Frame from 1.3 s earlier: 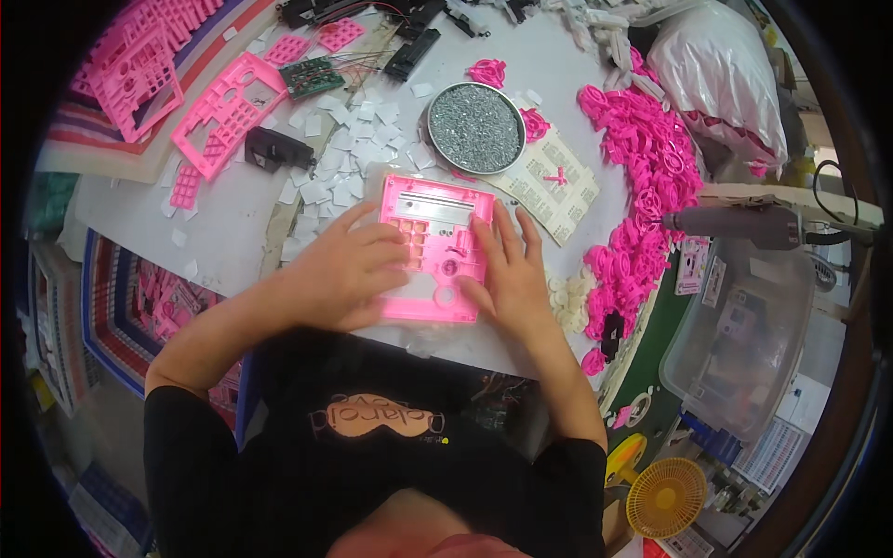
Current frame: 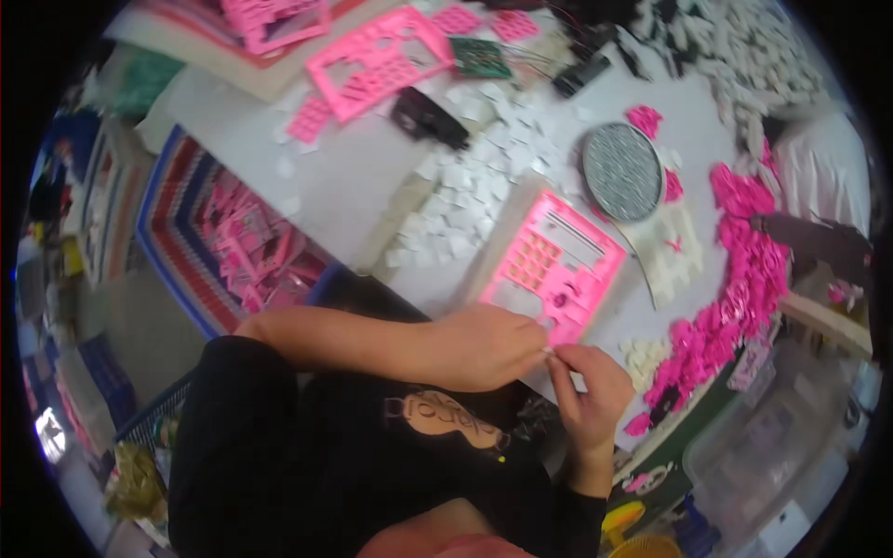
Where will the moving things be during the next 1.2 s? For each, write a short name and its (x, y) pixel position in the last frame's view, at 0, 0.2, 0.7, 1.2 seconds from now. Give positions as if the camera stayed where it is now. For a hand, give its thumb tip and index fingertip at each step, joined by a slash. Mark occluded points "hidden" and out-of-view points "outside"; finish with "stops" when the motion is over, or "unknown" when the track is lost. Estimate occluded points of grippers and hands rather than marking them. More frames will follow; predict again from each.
small white plastic wheel: (548, 353) (571, 313) (562, 307) (553, 302)
left hand: (531, 365)/(530, 350) (514, 336)/(535, 303) (506, 332)/(527, 301) (619, 176)/(613, 170)
right hand: (552, 358)/(561, 352) (581, 318)/(591, 314) (562, 299)/(575, 291) (759, 286)/(786, 282)

